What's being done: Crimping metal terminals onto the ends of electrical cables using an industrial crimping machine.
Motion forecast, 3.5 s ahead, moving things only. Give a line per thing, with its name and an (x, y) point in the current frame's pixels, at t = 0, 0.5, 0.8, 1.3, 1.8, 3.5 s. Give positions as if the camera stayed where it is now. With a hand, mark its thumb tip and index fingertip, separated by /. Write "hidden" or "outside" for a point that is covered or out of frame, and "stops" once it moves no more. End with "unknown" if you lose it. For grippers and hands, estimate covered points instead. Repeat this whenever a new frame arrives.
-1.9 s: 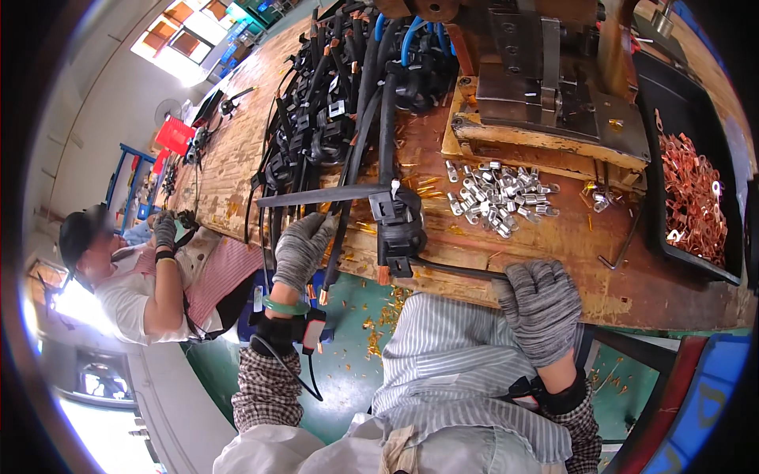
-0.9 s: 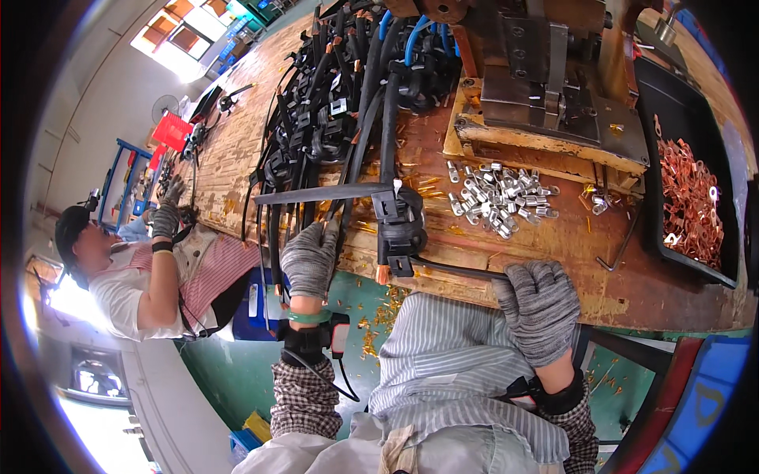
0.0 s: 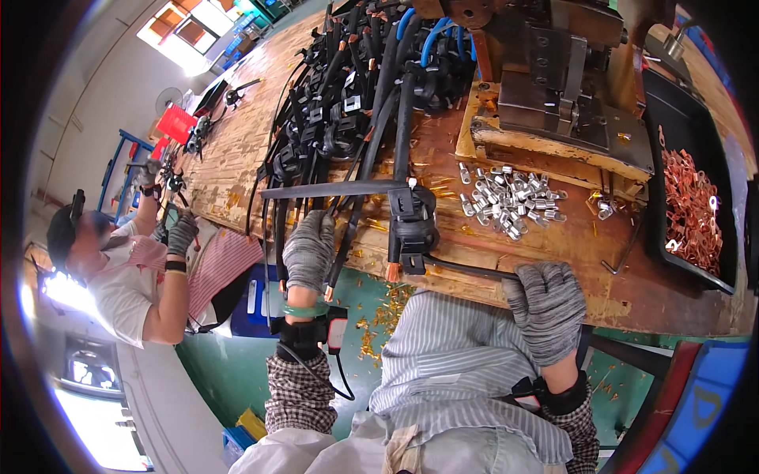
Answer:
left hand: (327, 217)/(323, 215) (321, 231)/(315, 229) (331, 214)/(326, 206) (335, 218)/(331, 208) (330, 169)/(336, 162) (343, 187)/(350, 177)

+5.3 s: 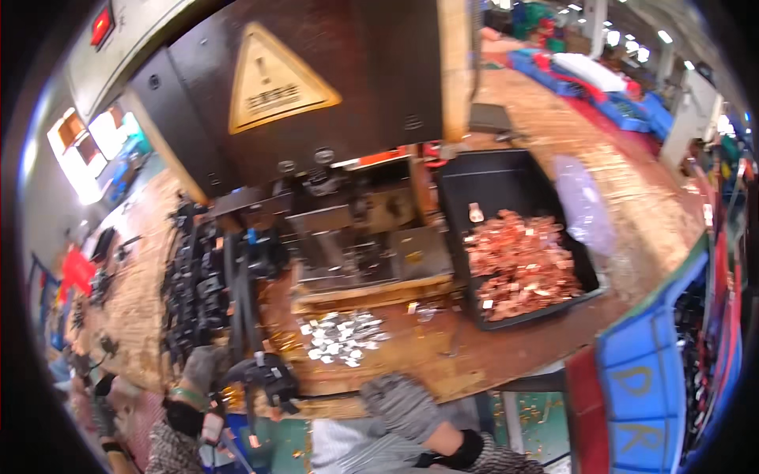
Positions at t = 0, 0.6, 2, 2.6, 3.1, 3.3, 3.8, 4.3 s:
black cable assembly with plastic housing: (270, 377) (293, 368) (295, 365) (262, 358) (260, 362) stops
left hand: (226, 351)/(225, 363) (238, 354)/(243, 350) (246, 373)/(238, 351) (208, 343)/(204, 322) (351, 398)/(345, 375) (341, 392)/(337, 376) (345, 385)/(347, 371) (348, 378)/(349, 368)
right hand: (376, 408)/(367, 386) (383, 384)/(386, 374) (384, 388)/(385, 377) (348, 397)/(352, 386) (352, 400)/(355, 382) (357, 389)/(357, 379) (355, 349)/(345, 339) (384, 362)/(385, 349)

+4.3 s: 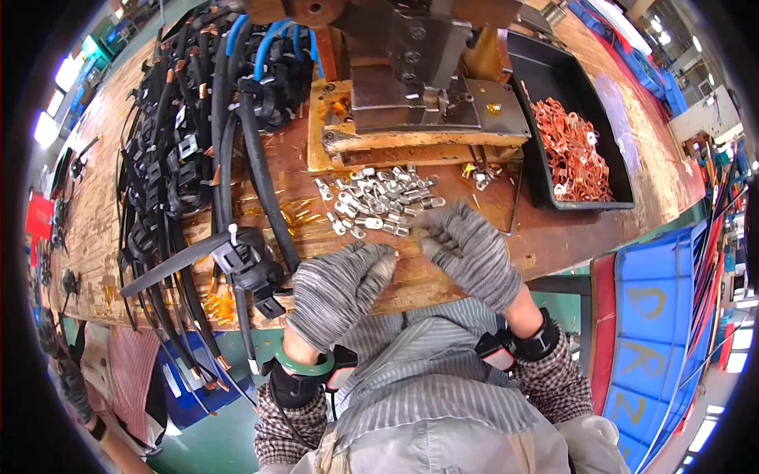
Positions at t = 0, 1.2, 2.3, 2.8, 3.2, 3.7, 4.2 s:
black cable assembly with plastic housing: (250, 263) (252, 266) (251, 265) (250, 278) (248, 269) (176, 331) (212, 108)
silver ring terminal: (415, 228) (400, 260) (384, 273) (399, 283) (415, 293) (442, 310) (471, 177)
left hand: (383, 269)/(379, 255) (378, 270)/(379, 258) (385, 284)/(382, 262) (228, 262)/(220, 252) (234, 255)/(230, 245) (228, 348)/(154, 244) (254, 152)/(176, 107)
right hand: (427, 246)/(428, 228) (418, 262)/(413, 262) (414, 254)/(412, 259) (357, 273)/(369, 265) (345, 276)/(353, 259) (458, 320)/(452, 308) (488, 163)/(466, 153)

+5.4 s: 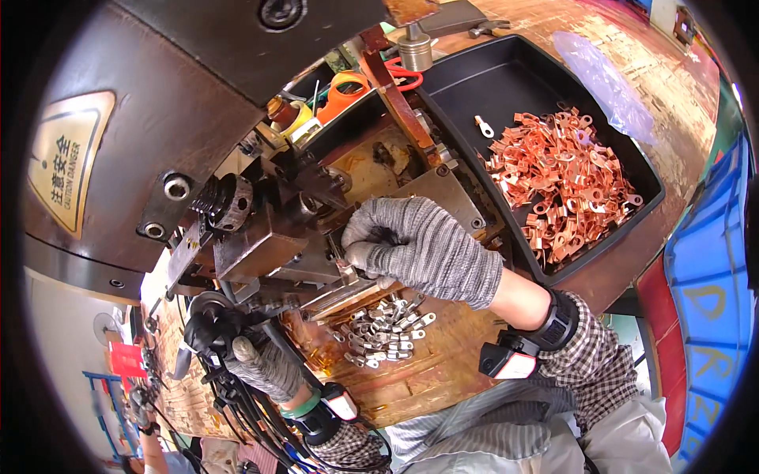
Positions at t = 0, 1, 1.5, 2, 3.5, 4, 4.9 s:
black cable assembly with plastic housing: (216, 326) (219, 325) (232, 372) (322, 463) (198, 382) (237, 375) (249, 368)
left hand: (241, 343)/(214, 310) (241, 342)/(218, 310) (247, 389)/(217, 357) (334, 465)/(301, 443) (176, 368)/(178, 346) (276, 368)/(246, 350) (342, 358)/(334, 334)
right hand: (356, 255)/(356, 250) (460, 135)/(452, 138) (481, 136)/(471, 133) outside (424, 395)/(424, 372) (351, 371)/(352, 353) (510, 234)/(515, 211)

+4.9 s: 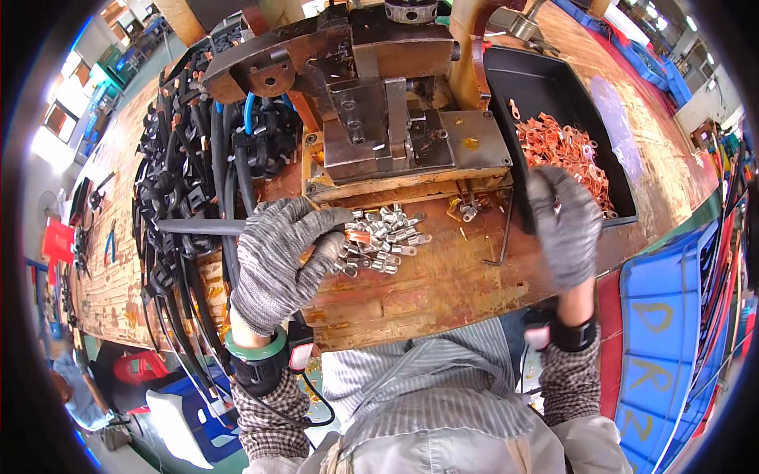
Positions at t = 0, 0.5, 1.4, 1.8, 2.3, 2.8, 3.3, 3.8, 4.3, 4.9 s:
black cable assembly with plastic housing: (225, 228) (225, 225) (223, 226) (220, 227) (227, 227) (220, 227) (216, 230) (216, 230) (202, 222) (216, 182)
copper ring terminal: hidden hidden hidden hidden hidden hidden (387, 238) (357, 236) (357, 213) (398, 153)
left hand: (343, 244)/(344, 215) (346, 240)/(338, 221) (338, 252)/(337, 233) (337, 253)/(332, 238) (331, 254)/(315, 241) (348, 242)/(336, 227) (349, 242)/(338, 226) (346, 247)/(341, 223) (287, 216)/(271, 211) (314, 164)/(299, 159)
right hand: (534, 181)/(539, 169) (536, 190)/(538, 171) (534, 185)/(539, 173) (535, 187)/(533, 162) (531, 180)/(536, 165) (570, 151)/(572, 146) (402, 240)/(391, 224) (375, 242)/(364, 223) (376, 217)/(369, 202) (428, 148)/(425, 142)

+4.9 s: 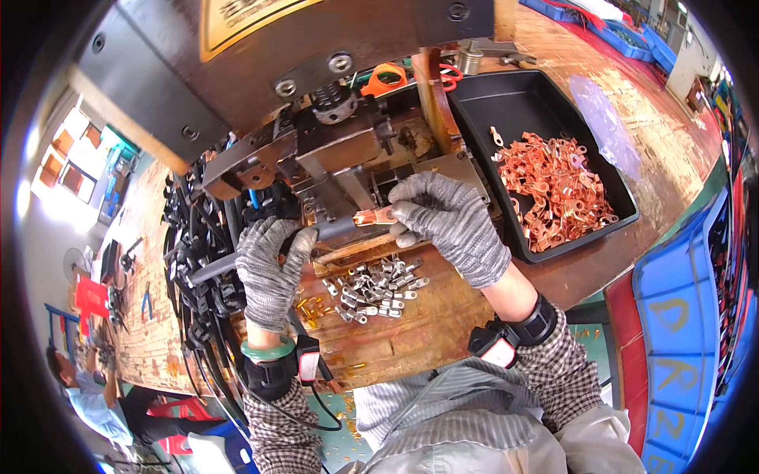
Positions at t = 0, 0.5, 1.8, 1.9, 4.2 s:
black cable assembly with plastic housing: (231, 262) (230, 260) (230, 275) (228, 279) (216, 233)
copper ring terminal: (375, 217) (376, 198) (368, 240) (364, 249) (165, 49)
left hand: (310, 235)/(298, 231) (295, 227)/(286, 219) (300, 249)/(289, 249) (298, 256)/(288, 258) outside/(315, 462)
right hand: (399, 207)/(397, 201) (389, 189)/(385, 183) (493, 193)/(492, 185) (470, 218)/(470, 203) (289, 436)/(267, 363)

